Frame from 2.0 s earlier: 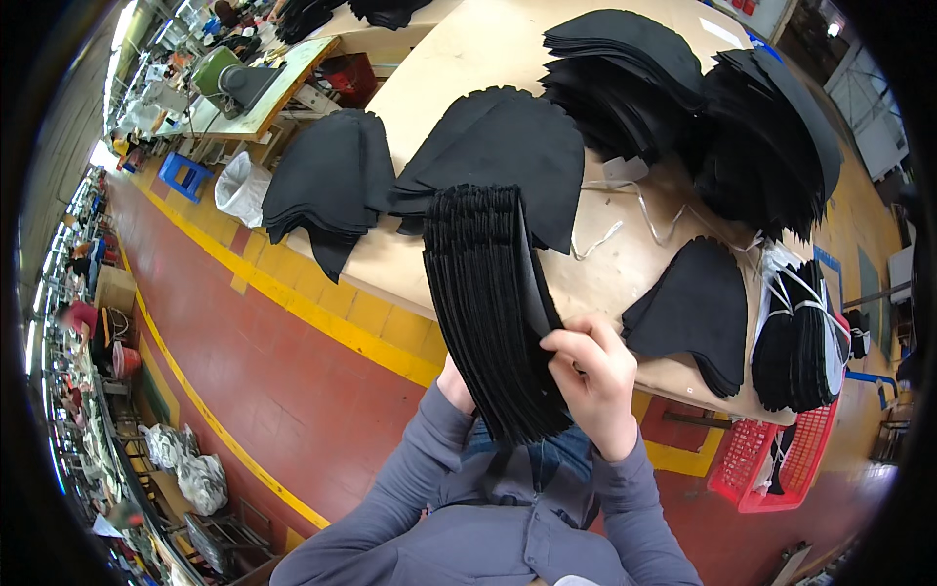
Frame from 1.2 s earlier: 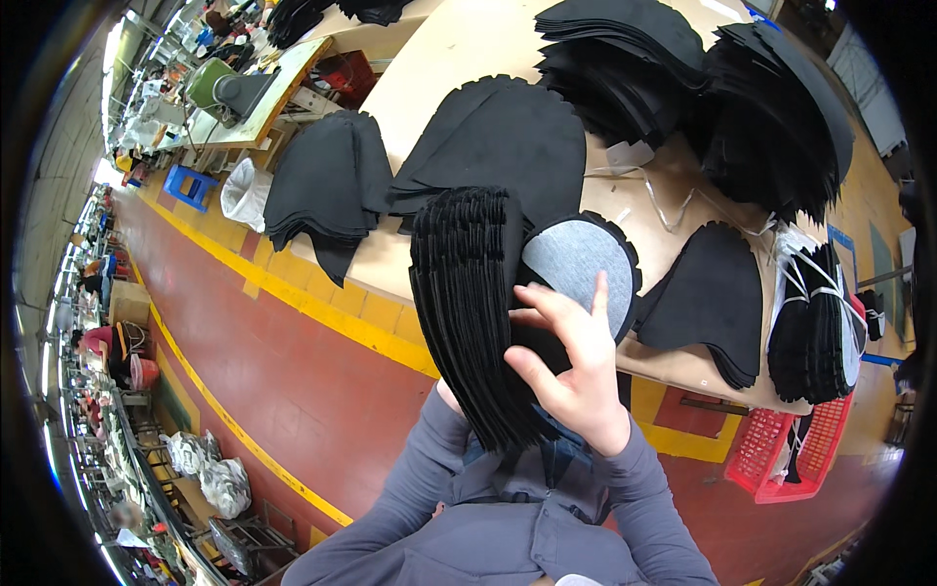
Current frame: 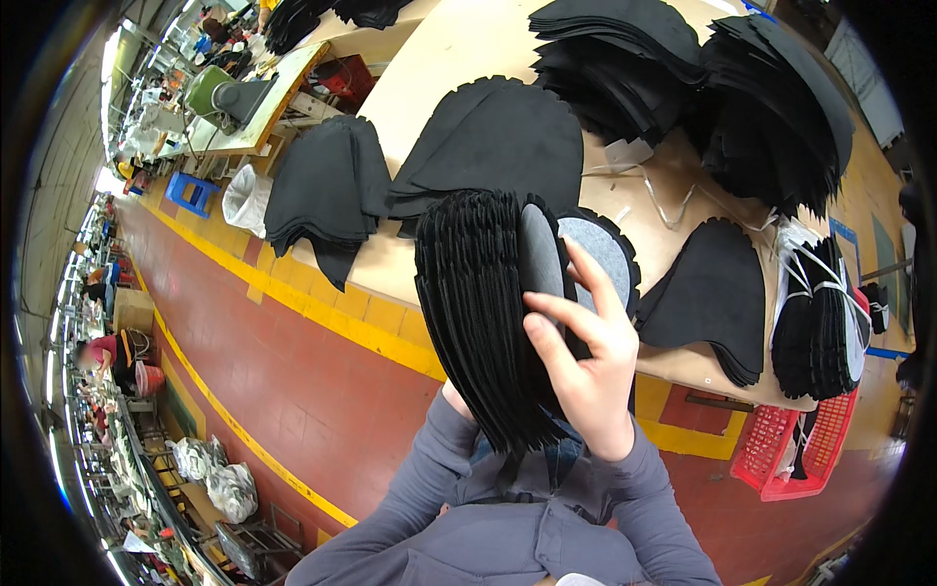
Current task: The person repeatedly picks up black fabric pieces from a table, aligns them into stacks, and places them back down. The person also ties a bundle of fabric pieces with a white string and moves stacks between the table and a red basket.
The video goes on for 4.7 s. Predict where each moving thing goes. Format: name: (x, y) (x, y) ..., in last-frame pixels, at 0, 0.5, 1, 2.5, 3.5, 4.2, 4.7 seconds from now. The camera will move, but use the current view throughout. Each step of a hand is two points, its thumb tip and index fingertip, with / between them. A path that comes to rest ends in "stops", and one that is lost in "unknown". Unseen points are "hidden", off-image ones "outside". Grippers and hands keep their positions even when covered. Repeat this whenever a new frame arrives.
thick stack of black fabric pieces with grey patches: (509, 311) (502, 315) (498, 316) (480, 313) stops
right hand: (534, 324)/(535, 296) (537, 274)/(540, 254) (539, 261)/(539, 246) (538, 319)/(531, 308) (504, 358)/(507, 322) (518, 368)/(517, 338) (533, 360)/(524, 324)

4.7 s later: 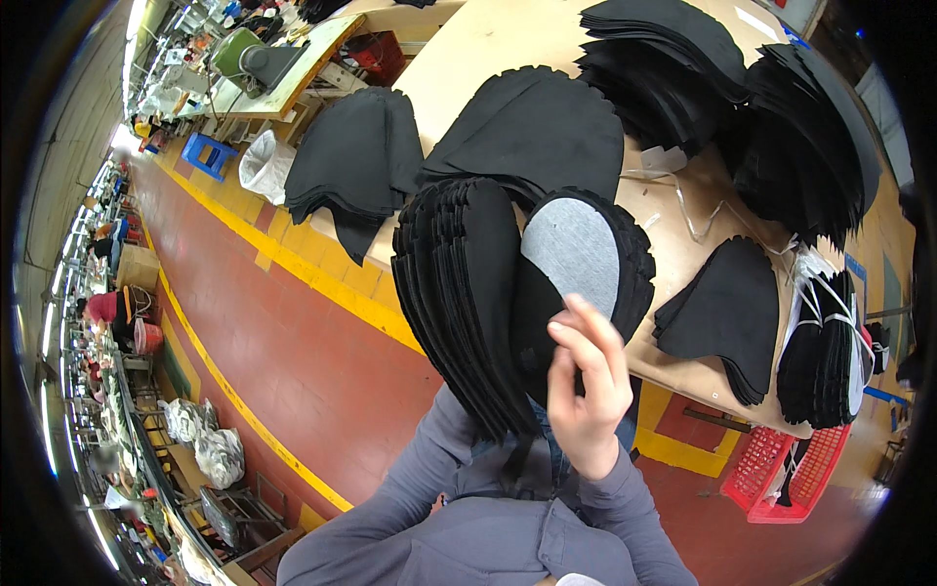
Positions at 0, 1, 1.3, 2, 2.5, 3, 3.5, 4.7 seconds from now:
right hand: (558, 355)/(557, 318) (540, 358)/(546, 328) (552, 358)/(542, 329) (571, 344)/(556, 324) (507, 365)/(534, 314) (509, 363)/(525, 317) (516, 363)/(526, 332) (577, 351)/(557, 324)

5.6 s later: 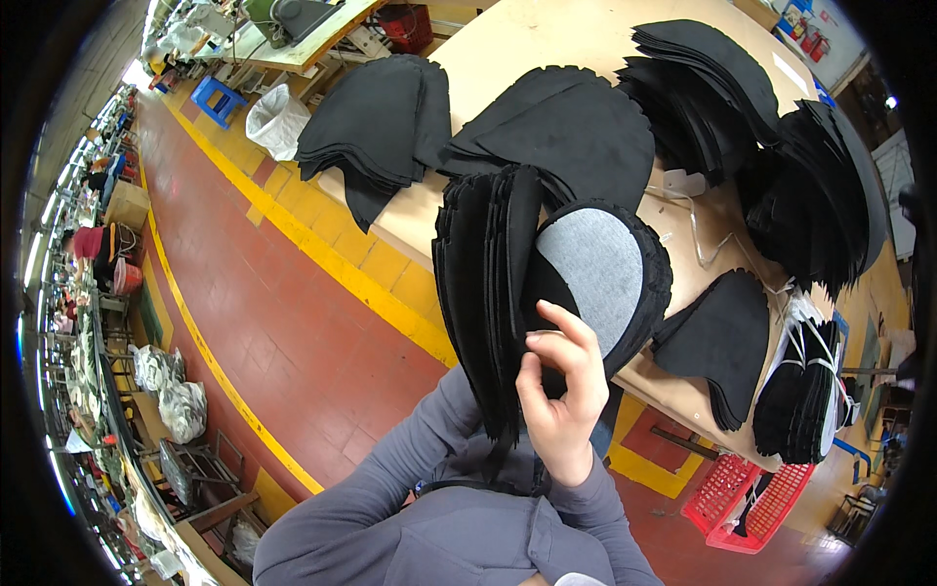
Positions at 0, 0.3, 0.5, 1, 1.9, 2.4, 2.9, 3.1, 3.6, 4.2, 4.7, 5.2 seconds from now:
thick stack of black fabric pieces with grey patches: (539, 293) (542, 292) (543, 293) (552, 294) (563, 308) (622, 334) (605, 296) (587, 296) (626, 300) (613, 318) (590, 308) (642, 308)
right hand: (516, 360)/(531, 329) (506, 358)/(533, 326) (501, 365)/(540, 327) (500, 371)/(548, 327) (605, 354)/(603, 332) (667, 362)/(694, 335) (328, 137)/(361, 81) (400, 289)/(397, 247) (736, 371)/(673, 336) (605, 374)/(638, 333) (618, 308)/(644, 289) (611, 342)/(650, 306)

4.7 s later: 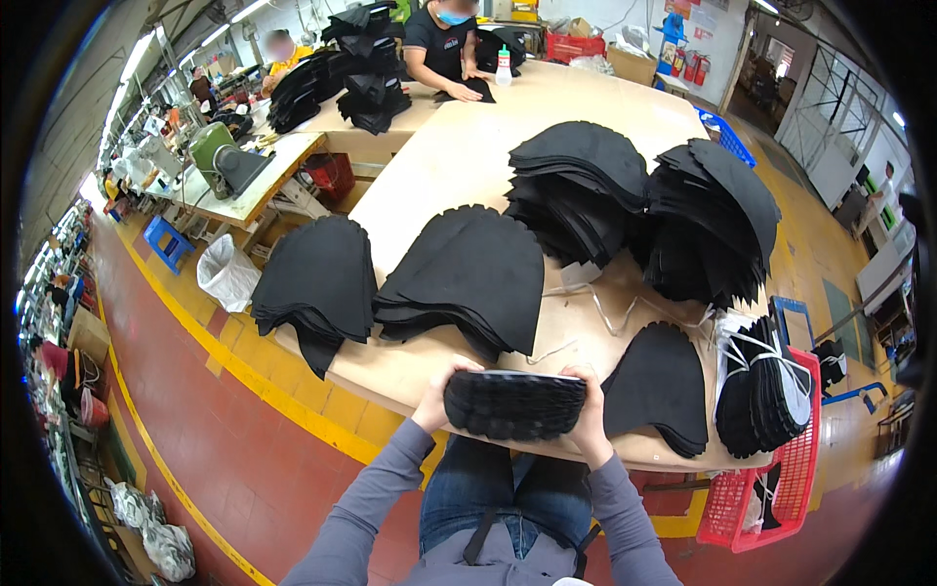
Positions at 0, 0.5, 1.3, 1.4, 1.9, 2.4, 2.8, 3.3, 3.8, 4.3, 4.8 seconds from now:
thick stack of black fabric pieces with grey patches: (514, 403) (543, 390) (742, 370) (701, 372) (673, 374) (669, 371) (667, 376) (664, 382) (664, 382) (664, 382) hidden
single black notched fabric piece: hidden hidden hidden hidden hidden hidden hidden hidden hidden (443, 85) (458, 108)
left hand: (472, 389)/(474, 369) (454, 403)/(463, 382) (705, 441)/(706, 392) (678, 439)/(686, 418) (599, 512)/(610, 505) (490, 491)/(499, 478) (219, 423)/(228, 415) (189, 355)/(198, 355) (250, 206)/(263, 204) (352, 141)/(369, 144) (396, 144)/(403, 150)
right hand: (550, 396)/(565, 374) (546, 425)/(569, 386) (706, 396)/(737, 380) (664, 387)/(678, 394) (629, 395)/(637, 412) (578, 398)/(593, 407) (270, 422)/(278, 409) (243, 333)/(251, 331) (279, 236)/(295, 231) (434, 137)/(440, 144) (483, 117)/(493, 125)

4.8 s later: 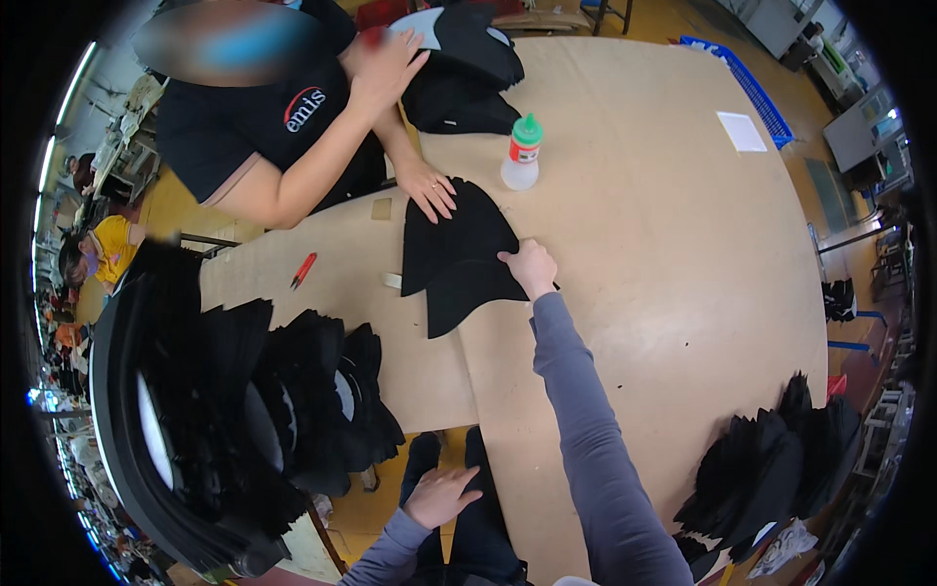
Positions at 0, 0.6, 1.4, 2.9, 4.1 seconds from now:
single black notched fabric piece: (457, 234) (541, 330) (542, 323) (503, 252) (503, 252)
single black notched fabric piece: (468, 290) (527, 371) (522, 383) (527, 385) (517, 391)
left hand: (479, 495)/(475, 469) (535, 414)/(538, 386) (542, 428)/(551, 404) (517, 470)/(525, 456) (507, 472)/(517, 455)
right hand: (502, 256)/(522, 257) (572, 407)/(582, 397) (569, 305)/(574, 270) (505, 440)/(483, 420) (488, 455)/(481, 435)

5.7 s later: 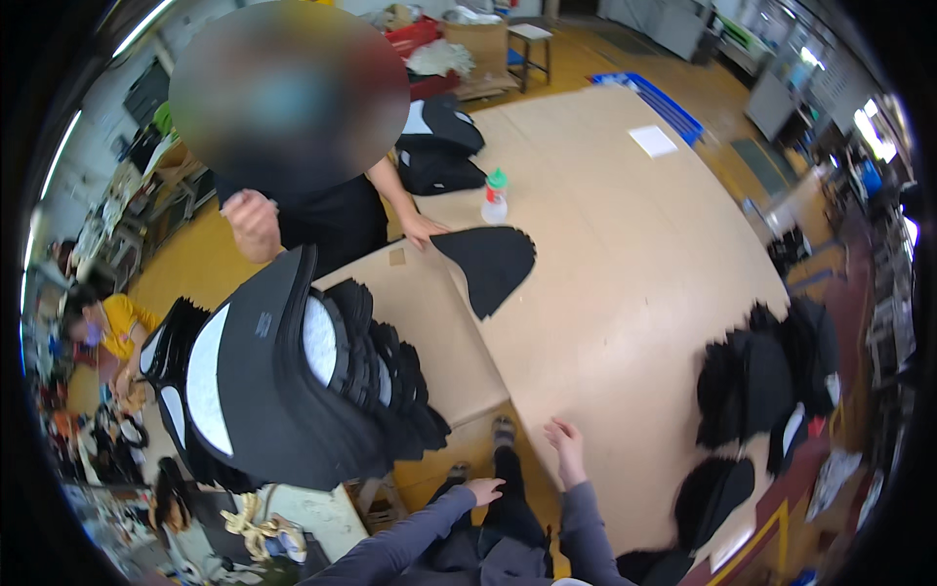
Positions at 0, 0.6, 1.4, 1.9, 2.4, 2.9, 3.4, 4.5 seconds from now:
small stack of black fabric pieces: hidden (781, 455) (781, 455) (781, 455) (781, 455) (781, 455) (781, 455) (793, 473)
left hand: (502, 495)/(505, 484) (465, 499)/(463, 486) (646, 547)/(656, 532) (640, 554)/(652, 539) (633, 561)/(648, 544) (611, 565)/(623, 548) (746, 480)/(738, 473) (768, 475)/(770, 452)
right hand: (554, 421)/(554, 413) (510, 584)/(507, 581) outside outside outside (787, 466)/(789, 456) (784, 421)/(786, 413) (782, 451)/(789, 423)

